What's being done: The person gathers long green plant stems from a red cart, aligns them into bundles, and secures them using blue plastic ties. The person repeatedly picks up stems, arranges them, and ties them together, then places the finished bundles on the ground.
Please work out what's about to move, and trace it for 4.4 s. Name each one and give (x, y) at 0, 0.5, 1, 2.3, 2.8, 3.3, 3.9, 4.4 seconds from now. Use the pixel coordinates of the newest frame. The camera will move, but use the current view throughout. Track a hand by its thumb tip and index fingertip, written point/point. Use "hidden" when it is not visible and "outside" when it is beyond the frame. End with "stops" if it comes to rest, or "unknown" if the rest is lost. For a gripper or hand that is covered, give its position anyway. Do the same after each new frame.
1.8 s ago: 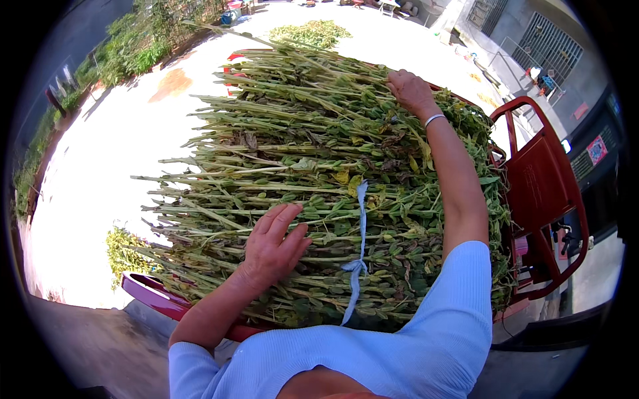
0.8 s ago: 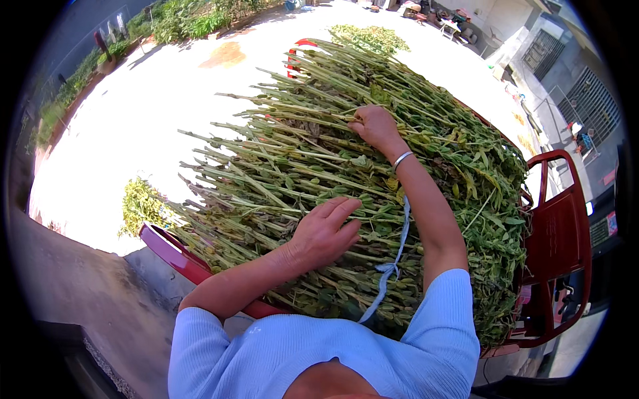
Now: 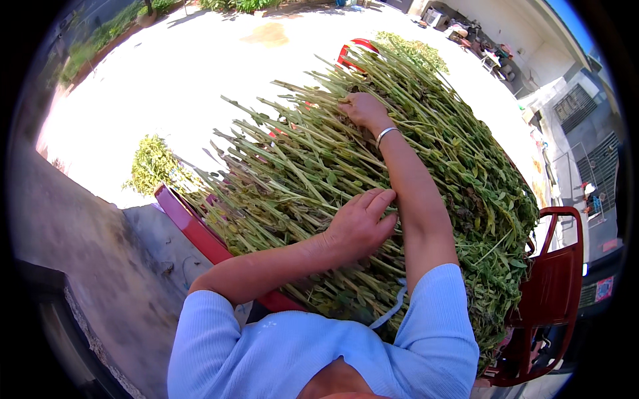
bunch of stems with yellowish pods: (354, 112) (361, 95) (374, 119) (369, 238) (353, 226) (368, 243) stops
bunch of stems with green pods: hidden hidden hidden hidden hidden hidden (427, 166) (423, 147)
left hand: (385, 230)/(390, 215) (381, 194)/(391, 178) (299, 105)/(287, 92) (300, 208)/(331, 180) (391, 282)/(410, 267) (385, 282)/(406, 267) (385, 162)/(388, 145) (385, 150)/(388, 139)
right hand: (338, 105)/(348, 107) (349, 108)/(364, 109) (393, 156)/(425, 105) (426, 284)/(436, 270) (431, 284)/(438, 269) (459, 195)/(467, 183) (458, 194)/(462, 190) (439, 156)/(448, 151)

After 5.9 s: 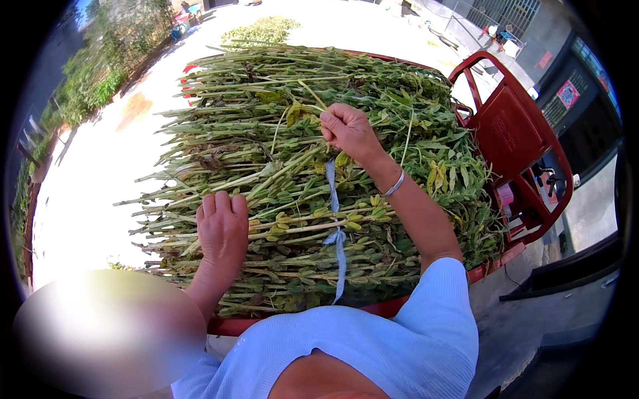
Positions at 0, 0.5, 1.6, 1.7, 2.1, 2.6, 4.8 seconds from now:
bunch of stems with green pods: (295, 167) (316, 65) (267, 100) (266, 106) (269, 112) (283, 99) (314, 198)
thin pale stem: (407, 140) (407, 140) (407, 140) (407, 140) (407, 140) (407, 140) (433, 226)
small leafy sprig: (315, 102) (452, 169) (526, 228) (509, 271) (500, 280) hidden hidden
left hand: (236, 209)/(236, 204) (235, 56)/(223, 42) (200, 120)/(200, 110) (197, 125)/(201, 120) (202, 134)/(206, 123) (192, 109)/(189, 96) (176, 254)/(170, 245)
right hand: (327, 110)/(331, 127) (457, 173)/(465, 173) (533, 260)/(537, 259) (512, 293)/(519, 291) (498, 290)/(507, 281) (437, 220)/(444, 203) (437, 185)/(436, 174)

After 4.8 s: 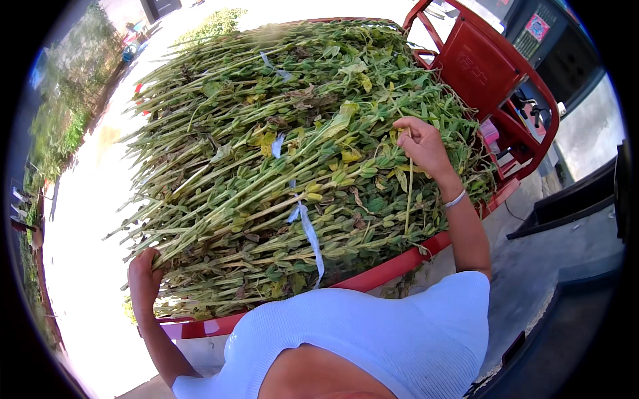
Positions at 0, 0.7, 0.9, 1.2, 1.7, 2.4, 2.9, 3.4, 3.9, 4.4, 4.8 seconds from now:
bunch of stems with green pods: (280, 178) (190, 241) (229, 211) (243, 188) (251, 198) (272, 191) (267, 194) (270, 190) (258, 211) (238, 227) (175, 216)
thin pale stem: (409, 180) (188, 249) (187, 237) hidden hidden hidden hidden hidden (266, 188) (268, 206) hidden
pale green leaf with stalk: hidden hidden hidden hidden (352, 119) (285, 243) (341, 125) (452, 232) hidden hidden hidden
left hand: (163, 268)/(156, 262) (156, 248)/(176, 256) (179, 276)/(175, 255) (162, 267)/(146, 250) (133, 267)/(130, 252) (166, 262)/(167, 251) (165, 266)/(167, 251) (153, 263)/(152, 251) (80, 236)/(62, 238) (130, 236)/(116, 231) (130, 227)/(125, 209)
right hand: (402, 135)/(398, 123) (207, 209)/(195, 194) (200, 236)/(184, 203) (240, 243)/(213, 211) (353, 135)/(342, 103) (302, 243)/(310, 237) (354, 135)/(356, 129) (457, 248)/(461, 233) (396, 210)/(417, 129) (351, 224)/(303, 123) (322, 212)/(284, 145)

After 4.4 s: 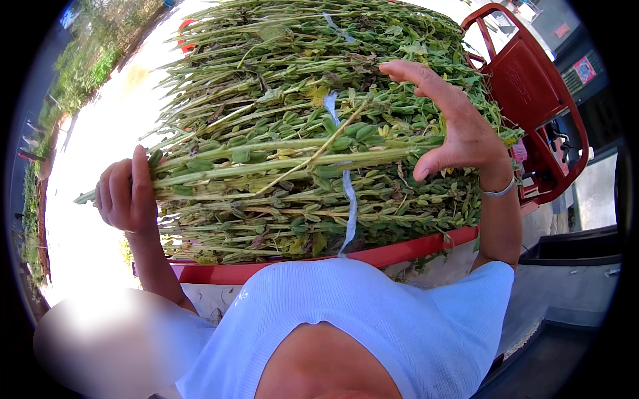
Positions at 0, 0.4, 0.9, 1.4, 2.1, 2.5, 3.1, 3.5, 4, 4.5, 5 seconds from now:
bunch of stems with green pods: (295, 158) (224, 131) (265, 149) (294, 158) (294, 158) (294, 158) (294, 158) hidden hidden hidden hidden
thick stem with green pods: hidden hidden hidden hidden (269, 94) (275, 93) (285, 106) (302, 108) (325, 92) (353, 119) (269, 173)
sprig with withered leaf: hidden hidden hidden hidden hidden hidden hidden (357, 137) (500, 248) hidden hidden
left hand: (155, 153)/(141, 142) (156, 145)/(157, 124) (212, 186)/(204, 160) (231, 191)/(218, 140) (295, 191)/(284, 148) (244, 149)/(215, 121) (220, 145)/(204, 136) (219, 146)/(203, 149) (189, 142)/(178, 144) (157, 171)/(154, 164) (201, 197)/(186, 179)
right hand: (407, 185)/(386, 73) (379, 166)/(358, 91) (386, 142)/(364, 101) (373, 175)/(366, 126) (361, 84)/(347, 59) (367, 70)/(355, 54) (388, 86)/(385, 76) (380, 141)/(378, 140) (509, 252)/(514, 250) (488, 177)/(509, 157) (418, 149)/(421, 122)

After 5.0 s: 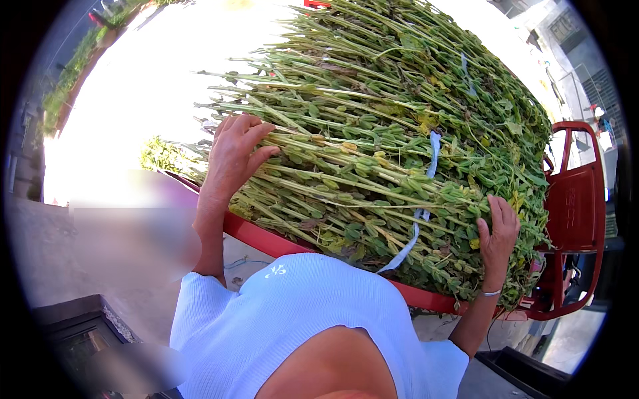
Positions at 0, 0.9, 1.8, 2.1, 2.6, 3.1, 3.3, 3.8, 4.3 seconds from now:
thick stem with green pods: (369, 175) (381, 166) (381, 166) (381, 166) hidden hidden hidden hidden hidden
bunch of long stems with yellow leaves: hidden hidden (374, 96) (374, 96) (359, 91) (375, 104) (383, 113) (388, 110) (356, 101)
left hand: (275, 153)/(270, 128) (361, 209)/(384, 161) (295, 113)/(295, 82) (268, 109)/(268, 96) (269, 84)/(261, 70) (273, 107)/(273, 100) (274, 120)/(270, 108) (288, 121)/(277, 114) (275, 94)/(284, 113)
right hand: (479, 219)/(493, 198) (485, 185)/(493, 163) (461, 138)/(469, 107) (454, 100)/(445, 81) (419, 127)/(423, 110) (443, 129)/(453, 126) (462, 119)/(469, 118) (466, 85)/(464, 83) (458, 107)/(455, 99)

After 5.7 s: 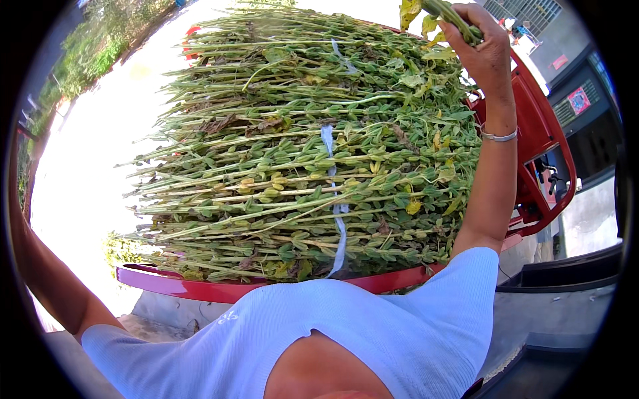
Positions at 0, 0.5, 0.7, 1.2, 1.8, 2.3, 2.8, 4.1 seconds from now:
bunch of long stems with yellow leaves: (439, 12) (375, 152) (403, 141) (485, 158) (451, 155) (426, 152) (408, 148) (359, 194)
right hand: (451, 31)/(453, 21) (460, 146)/(486, 119) (459, 167)/(466, 152) (435, 128)/(418, 109) (442, 130)/(433, 135) (419, 129)/(448, 125) (422, 106)/(438, 105) (476, 176)/(487, 149)

